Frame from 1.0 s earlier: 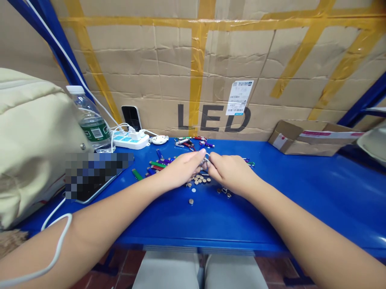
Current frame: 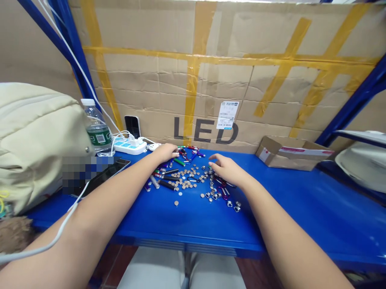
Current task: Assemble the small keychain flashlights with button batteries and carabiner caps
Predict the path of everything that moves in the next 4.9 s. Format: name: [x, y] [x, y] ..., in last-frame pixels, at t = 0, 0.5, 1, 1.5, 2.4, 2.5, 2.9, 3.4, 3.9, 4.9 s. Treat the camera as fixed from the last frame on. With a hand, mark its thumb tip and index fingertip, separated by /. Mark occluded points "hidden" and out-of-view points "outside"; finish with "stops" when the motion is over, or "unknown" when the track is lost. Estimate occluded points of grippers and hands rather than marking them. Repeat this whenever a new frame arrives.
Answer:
silver keychain flashlight with carabiner: [177, 152] [173, 153] [168, 154] [161, 156] stops
green flashlight body: [179, 162] [181, 163] [182, 164] [187, 171] [188, 172] [189, 172] [187, 170] [187, 172] [187, 170] [182, 169]
button battery: hidden hidden hidden [200, 180] [188, 170] [190, 171] hidden hidden hidden hidden
button battery: hidden hidden hidden hidden hidden hidden [194, 185] [192, 169] [190, 170] hidden
left hand: [179, 155]/[176, 154] [179, 163]/[183, 160] [184, 167]/[184, 163] [187, 177]/[187, 172] [187, 178]/[188, 175] [186, 177]/[189, 174] [184, 173]/[188, 170] [184, 175]/[188, 172] [185, 174]/[188, 171] [184, 172]/[186, 169]
right hand: [209, 163]/[209, 161] [206, 167]/[204, 167] [203, 178]/[201, 179] [201, 179]/[200, 180] [190, 170]/[188, 168] [193, 169]/[191, 167] [196, 187]/[196, 184] [194, 170]/[193, 168] [193, 172]/[191, 170] [182, 192]/[182, 192]

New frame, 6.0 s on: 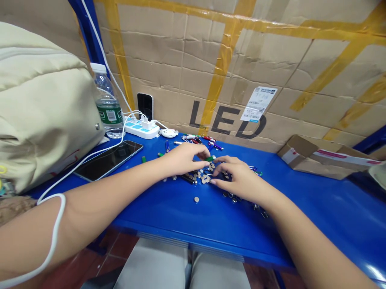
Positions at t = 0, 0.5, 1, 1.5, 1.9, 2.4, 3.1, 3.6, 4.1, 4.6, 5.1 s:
green flashlight body: [209, 159] [210, 161] [212, 162] [210, 162] [211, 164] [213, 157] [204, 160] [206, 165] [208, 165] [218, 165] [219, 161]
button battery: [212, 178] [220, 160] [217, 164] hidden hidden hidden hidden hidden hidden hidden hidden
left hand: [208, 164]/[209, 159] [208, 167]/[210, 163] [210, 168]/[211, 164] [209, 168]/[210, 164] [211, 171]/[212, 166] [211, 164]/[218, 155] [205, 165]/[213, 161] [206, 169]/[212, 164] [210, 169]/[215, 166] [216, 165]/[220, 167] [217, 164]/[219, 162]
right hand: [213, 180]/[215, 178] [221, 161]/[221, 161] [220, 164]/[219, 160] [229, 167]/[226, 166] [227, 168]/[225, 168] [227, 170]/[222, 167] [227, 162]/[226, 164] [221, 166]/[220, 169] [223, 168]/[222, 173] [225, 163]/[230, 172] [223, 153]/[225, 172]

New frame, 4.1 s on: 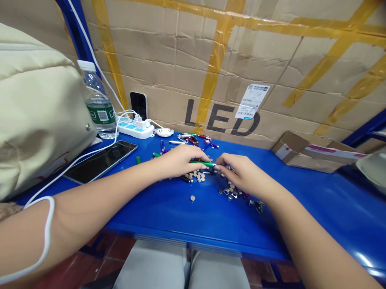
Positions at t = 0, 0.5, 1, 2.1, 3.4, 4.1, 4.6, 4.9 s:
green flashlight body: [204, 163] [212, 163] [214, 159] [207, 152] [208, 159] [209, 162] [198, 165] [200, 168]
green carabiner: hidden hidden hidden [232, 161] [232, 161] [236, 164] [210, 165] [210, 165]
silver flashlight end cap: [215, 165] [217, 164] [219, 159] [216, 153] [217, 160] [217, 164] [211, 163] [209, 163]
left hand: [205, 167]/[210, 164] [211, 162]/[215, 165] [212, 161]/[214, 160] [208, 157]/[212, 151] [207, 162]/[213, 157] [207, 165]/[213, 161] [204, 165]/[212, 164] [204, 165]/[209, 170]
right hand: [218, 166]/[217, 170] [219, 161]/[225, 169] [218, 151]/[220, 170] [240, 168]/[241, 171] [240, 166]/[241, 171] [243, 169]/[247, 173] [211, 173]/[216, 172] [211, 169]/[210, 170]

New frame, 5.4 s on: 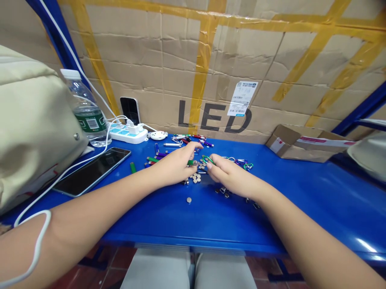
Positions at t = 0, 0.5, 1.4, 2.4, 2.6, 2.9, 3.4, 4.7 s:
green flashlight body: [191, 162] [198, 162] [189, 151] [170, 137] stops
green carabiner: [207, 160] [209, 157] [204, 154] [180, 137] stops
black flashlight body: hidden hidden hidden [181, 169] [180, 167] [179, 166] [193, 165] [193, 163]
silver flashlight end cap: [198, 164] [207, 163] [197, 149] hidden hidden hidden hidden hidden
button battery: hidden hidden hidden hidden hidden [198, 180] [200, 163] [197, 162]
left hand: [195, 166]/[203, 149] [204, 165]/[203, 167] [195, 154]/[195, 151] [183, 172]/[184, 170] [182, 169]/[185, 170] [181, 173]/[182, 173] [194, 171]/[195, 168] [192, 168]/[193, 166]
right hand: [205, 163]/[214, 172] [208, 159]/[215, 167] [205, 161]/[209, 166] [207, 173]/[204, 172] [202, 182]/[200, 179] [200, 182]/[199, 180] [202, 164]/[201, 165] [199, 162]/[198, 165]

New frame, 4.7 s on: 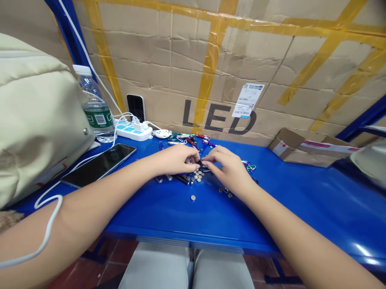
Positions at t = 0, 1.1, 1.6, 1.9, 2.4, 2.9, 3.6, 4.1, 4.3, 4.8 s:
black flashlight body: [198, 162] [198, 161] [201, 165] [200, 165] [198, 162] [195, 160] [195, 164] [194, 167] stops
button battery: hidden [203, 175] [206, 163] [205, 165] hidden hidden hidden hidden hidden hidden
left hand: [197, 167]/[198, 165] [196, 166]/[196, 163] [197, 168]/[198, 167] [197, 168]/[197, 167] [194, 166]/[199, 164] [192, 167]/[196, 164] [198, 168]/[200, 167] [199, 173]/[198, 173] stops
right hand: [205, 161]/[203, 164] [205, 176]/[203, 175] [208, 164]/[207, 164] [208, 166]/[205, 165] [211, 164]/[206, 164] [205, 167]/[199, 162] [205, 167]/[203, 167] [203, 171]/[202, 173] stops

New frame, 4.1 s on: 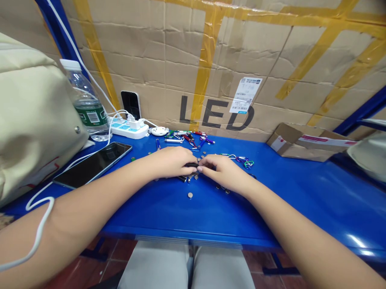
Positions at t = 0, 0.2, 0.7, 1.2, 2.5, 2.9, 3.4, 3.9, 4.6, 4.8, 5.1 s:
left hand: [196, 170]/[195, 170] [197, 170]/[197, 170] [198, 171]/[196, 171] [196, 174]/[195, 173] [197, 175]/[192, 176] [196, 176]/[191, 176] [197, 177]/[192, 177] [197, 177]/[196, 177] stops
right hand: [200, 168]/[200, 170] [200, 168]/[199, 170] [200, 169]/[200, 172] [199, 170]/[200, 173] [199, 171]/[201, 175] stops

